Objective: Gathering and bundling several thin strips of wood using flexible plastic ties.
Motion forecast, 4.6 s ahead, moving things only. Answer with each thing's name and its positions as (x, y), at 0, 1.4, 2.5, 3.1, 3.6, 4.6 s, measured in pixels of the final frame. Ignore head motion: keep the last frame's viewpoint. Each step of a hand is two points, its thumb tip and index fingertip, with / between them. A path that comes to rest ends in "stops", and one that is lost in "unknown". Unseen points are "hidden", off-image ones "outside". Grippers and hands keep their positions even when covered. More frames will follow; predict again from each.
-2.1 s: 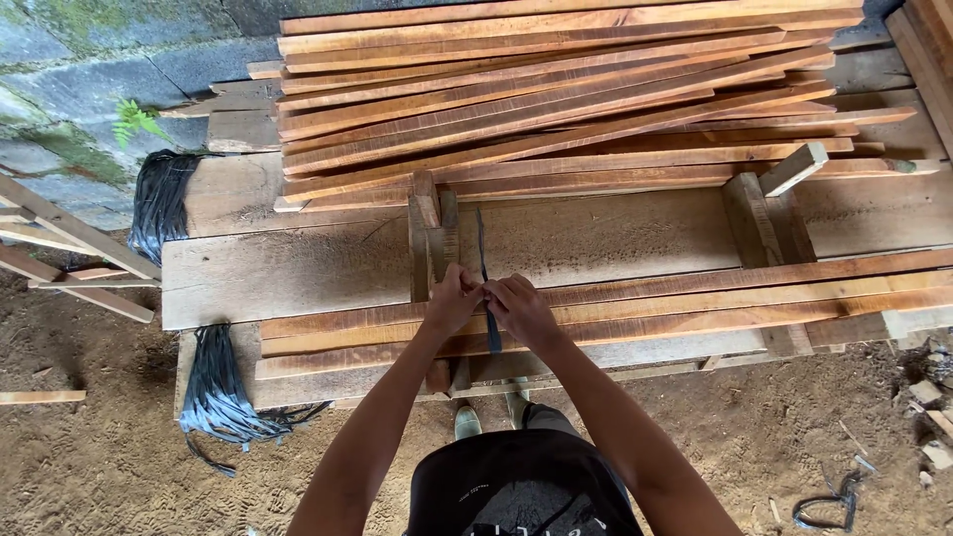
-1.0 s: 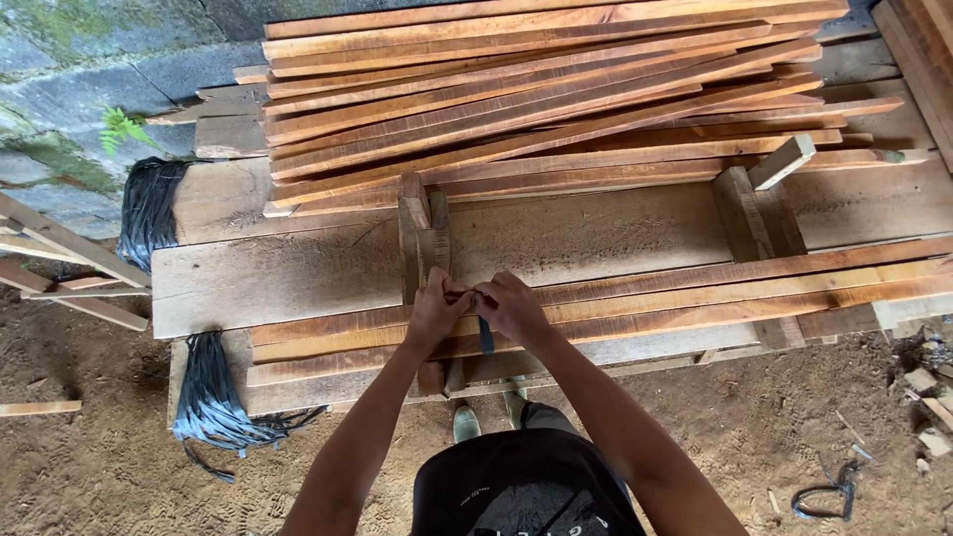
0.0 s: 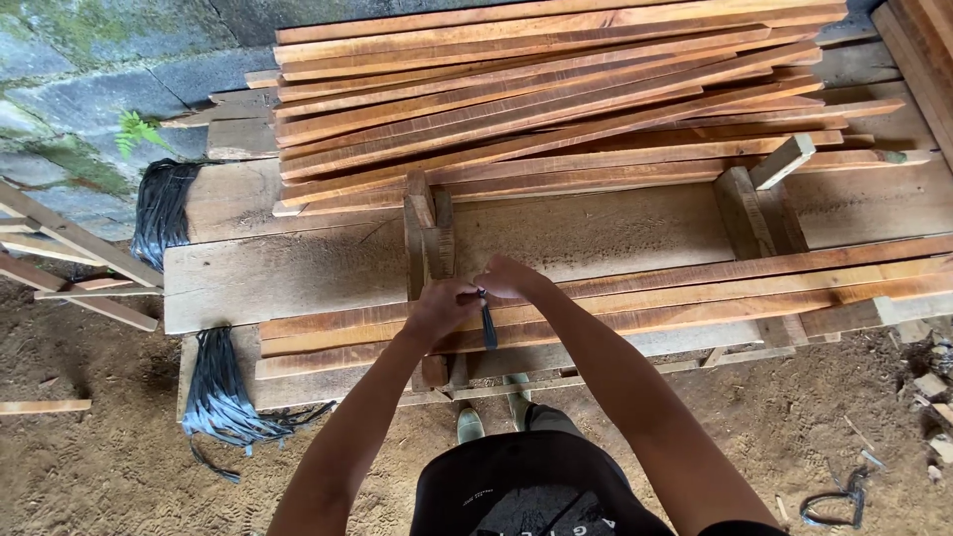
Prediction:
bundle of thin wooden strips: (616, 311) (616, 311) (616, 311) (602, 314) (592, 310) (583, 303)
left hand: (480, 304)/(476, 293) (479, 299)/(470, 309) (423, 296)/(419, 297) (399, 328)/(380, 298) (409, 339)/(386, 305) (332, 382)/(341, 363)
right hand: (478, 288)/(489, 296) (487, 272)/(492, 274) (509, 259)/(517, 263) (505, 296)/(520, 283) (513, 335)/(529, 300) (400, 344)/(413, 326)

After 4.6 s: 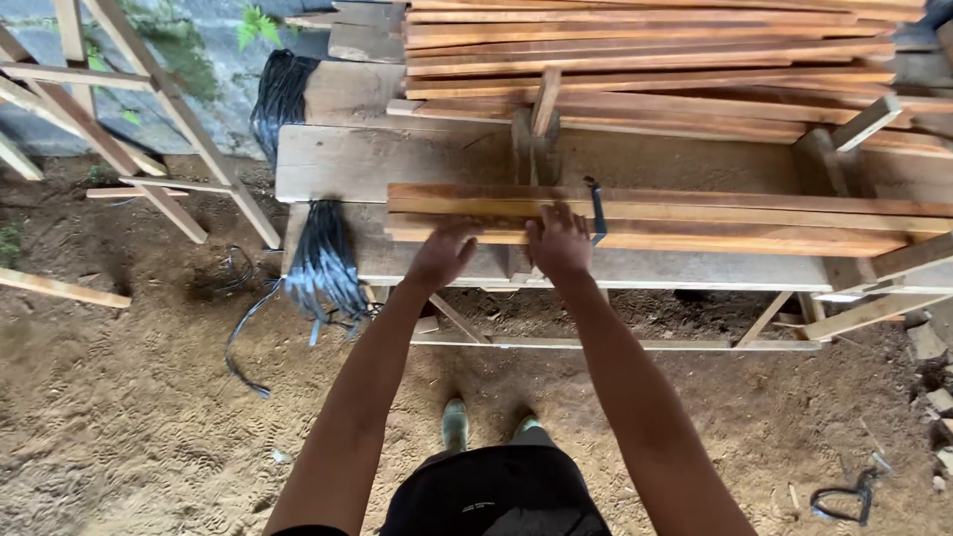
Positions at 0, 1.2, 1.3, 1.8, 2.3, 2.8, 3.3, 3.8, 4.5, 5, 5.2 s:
bundle of thin wooden strips: (692, 220) (685, 226) (685, 225) (707, 234) stops
black plastic tie: hidden (315, 246) (320, 232) (482, 217) (614, 188) (744, 160) (784, 178) (823, 146) (831, 102) (929, 98) outside
left hand: (473, 243)/(481, 230) (322, 226)/(323, 230) (331, 217)/(334, 217) (481, 252)/(481, 246) (626, 233)/(623, 215) (757, 169)/(754, 174) (777, 144)/(771, 153) (816, 131)/(803, 132) (791, 74)/(783, 82) (868, 82)/(863, 83) (881, 91)/(875, 92)
right hand: (530, 226)/(543, 212) (533, 233)/(541, 213) (532, 233)/(541, 214) (500, 238)/(496, 235) (629, 233)/(613, 250) (789, 245)/(776, 269) (875, 259)/(855, 271) (875, 171)/(887, 138) (862, 122)/(860, 112) (949, 117)/(952, 81) outside

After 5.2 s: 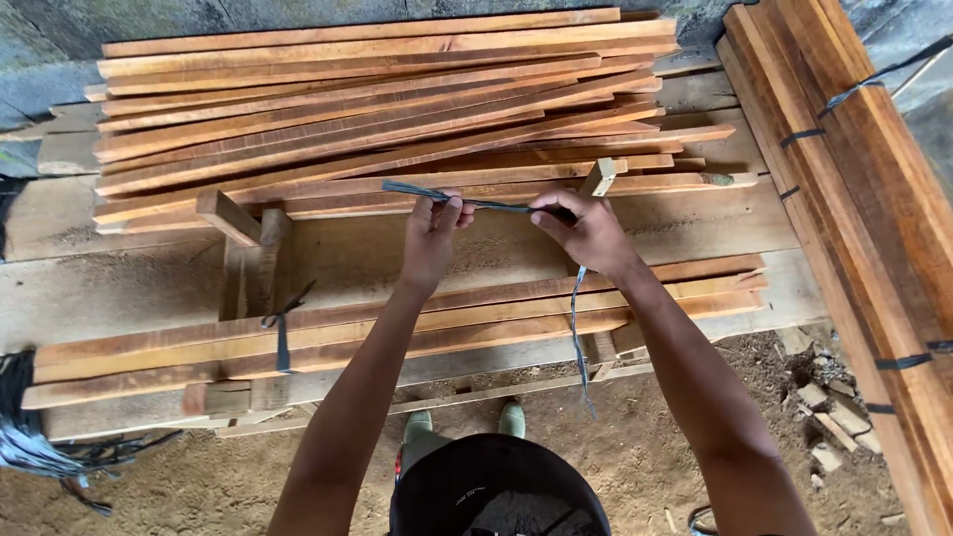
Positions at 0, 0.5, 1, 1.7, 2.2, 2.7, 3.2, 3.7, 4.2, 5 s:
black plastic tie: (529, 210) (609, 203) (549, 252) (550, 257) (546, 270) (546, 276) (547, 341) (571, 298) (577, 312) (588, 291)
left hand: (456, 198)/(460, 195) (510, 242)/(506, 236) (536, 349)/(516, 276) (524, 340)/(513, 276) (519, 375)/(531, 367) (526, 345)/(518, 333) (536, 363)/(554, 356) (537, 374)/(543, 356) (566, 395)/(572, 375) (592, 294)/(590, 286)
right hand: (535, 220)/(531, 208) (616, 206)/(624, 211) (546, 260)/(549, 254) (547, 260)/(546, 259) (552, 266)/(546, 270) (550, 268)/(558, 278) (556, 255)/(565, 258) (578, 313)/(585, 297) (598, 347)/(588, 335) (629, 233)/(608, 221)

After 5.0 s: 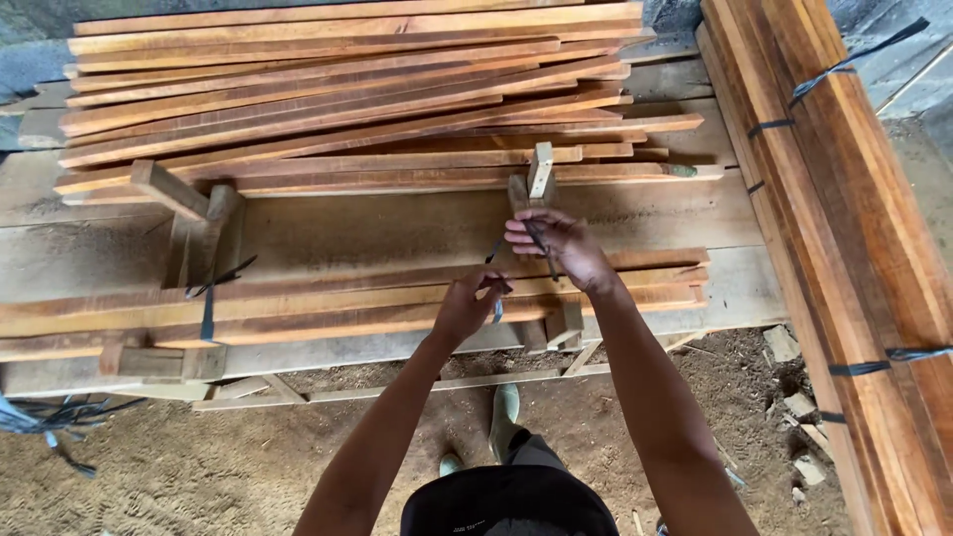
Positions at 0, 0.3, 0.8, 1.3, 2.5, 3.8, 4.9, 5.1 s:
black plastic tie: (499, 283) (504, 273) (501, 260) (499, 266) (506, 264) (498, 270) (511, 258) (511, 261)
left hand: (505, 287)/(506, 279) (501, 241)/(504, 239) (501, 241)/(500, 237) (506, 250)/(504, 247) (514, 246)/(511, 256) (504, 242)/(504, 265) (506, 235)/(496, 260) (504, 242)/(503, 249)
right hand: (537, 226)/(520, 214) (526, 225)/(523, 220) (520, 238)/(521, 231) (515, 246)/(514, 240) (531, 234)/(531, 227) (519, 246)/(517, 238) (527, 228)/(525, 226) (522, 236)/(519, 229)

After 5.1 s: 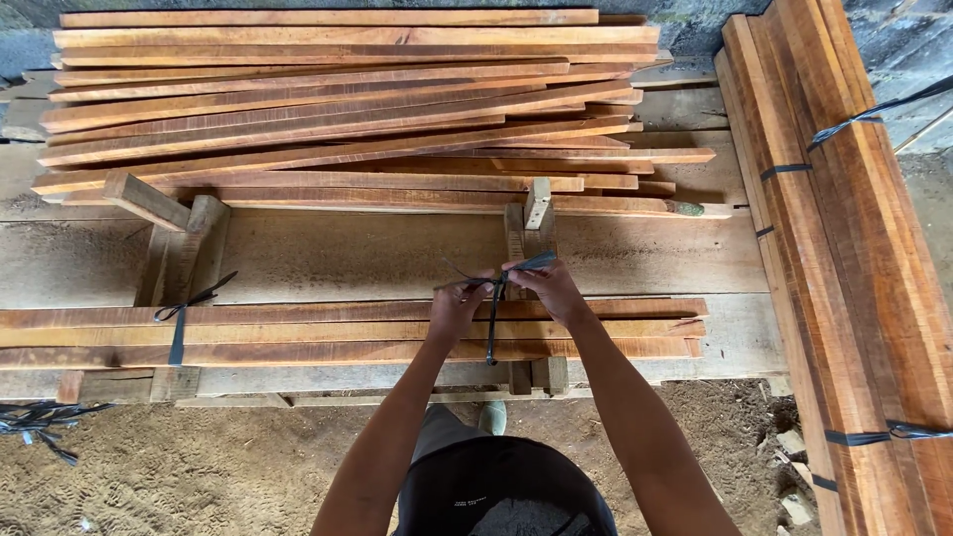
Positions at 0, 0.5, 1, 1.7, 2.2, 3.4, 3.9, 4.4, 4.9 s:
left hand: (489, 278)/(488, 283) (483, 276)/(485, 276) (503, 290)/(497, 275) (472, 264)/(475, 254) (481, 268)/(477, 260) (495, 276)/(494, 272) (479, 275)/(477, 295) (492, 277)/(485, 278) (490, 291)/(487, 300)

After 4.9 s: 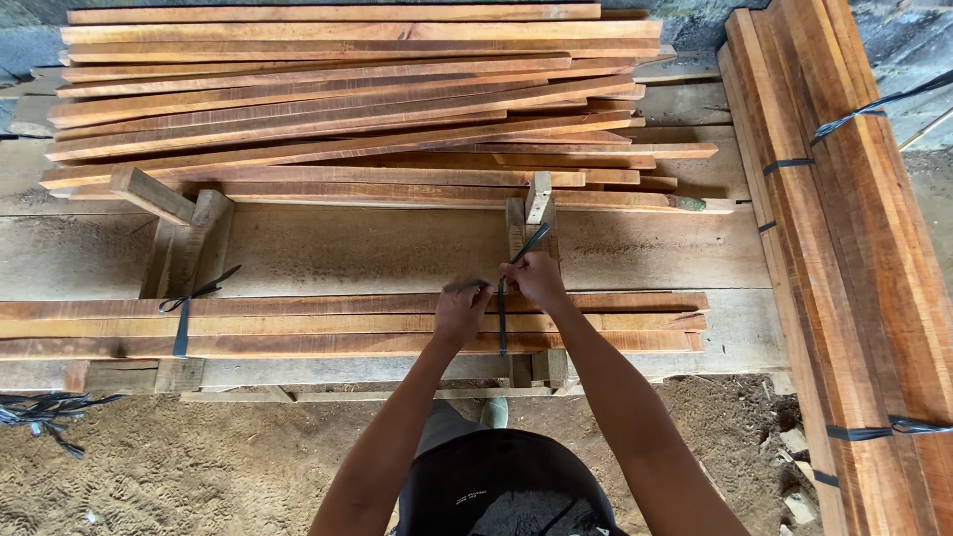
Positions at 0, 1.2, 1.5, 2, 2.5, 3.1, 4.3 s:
left hand: (493, 286)/(489, 294) (486, 282)/(489, 306) (486, 296)/(490, 319) (481, 300)/(486, 318) (472, 288)/(482, 310) stops
right hand: (505, 263)/(512, 276) (488, 235)/(499, 248) (494, 235)/(494, 251) (467, 240)/(473, 255) (482, 234)/(487, 251) (458, 246)/(467, 261) (456, 250)/(469, 263)

